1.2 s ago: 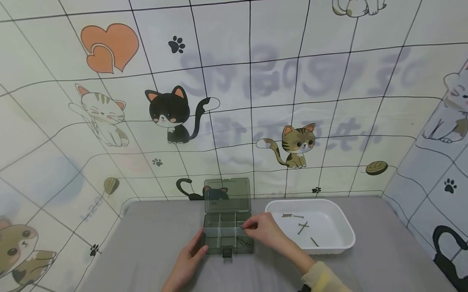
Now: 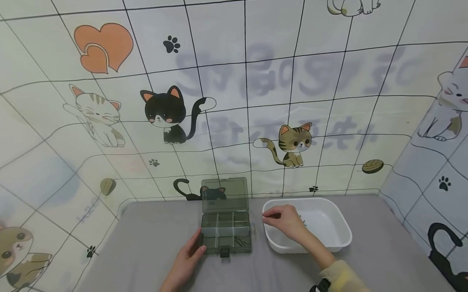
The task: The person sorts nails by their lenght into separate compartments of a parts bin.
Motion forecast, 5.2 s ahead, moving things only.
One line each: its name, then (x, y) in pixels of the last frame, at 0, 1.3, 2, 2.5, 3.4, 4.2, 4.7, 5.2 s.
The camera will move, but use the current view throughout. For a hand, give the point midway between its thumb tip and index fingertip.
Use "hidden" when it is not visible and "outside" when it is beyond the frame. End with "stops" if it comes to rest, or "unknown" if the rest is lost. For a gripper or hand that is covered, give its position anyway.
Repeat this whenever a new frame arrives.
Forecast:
thin metal nail: (299, 228) (299, 228) (299, 228) (300, 229) (295, 223) (294, 219) (287, 216) (271, 218)
right hand: (266, 219) (296, 213) (304, 220) (305, 226) (303, 226) (301, 221) (293, 219) (279, 221)

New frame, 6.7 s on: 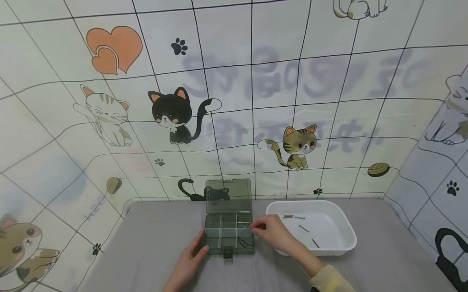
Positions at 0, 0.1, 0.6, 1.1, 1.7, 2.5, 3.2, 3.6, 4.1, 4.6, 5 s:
thin metal nail: (304, 228) (304, 228) (304, 228) (304, 228) (304, 228) (304, 228) (304, 227) (303, 227) (301, 224) (294, 219) (286, 217)
right hand: (253, 231) (253, 231) (259, 227) (270, 226) (292, 223) (307, 224) (304, 228) (304, 228) (303, 225) (297, 221) (288, 219)

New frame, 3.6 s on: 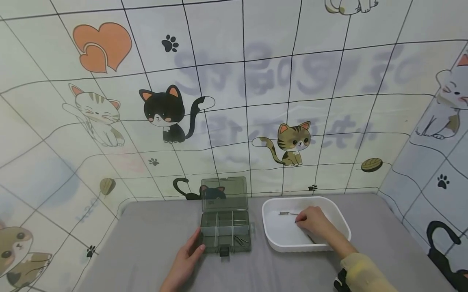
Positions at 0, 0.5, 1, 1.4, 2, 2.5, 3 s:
thin metal nail: (298, 224) (297, 220) (290, 216) (281, 215) (262, 219) (240, 226) (238, 225)
right hand: (300, 224) (299, 221) (292, 218) (284, 216) (265, 221) (245, 228) (243, 228)

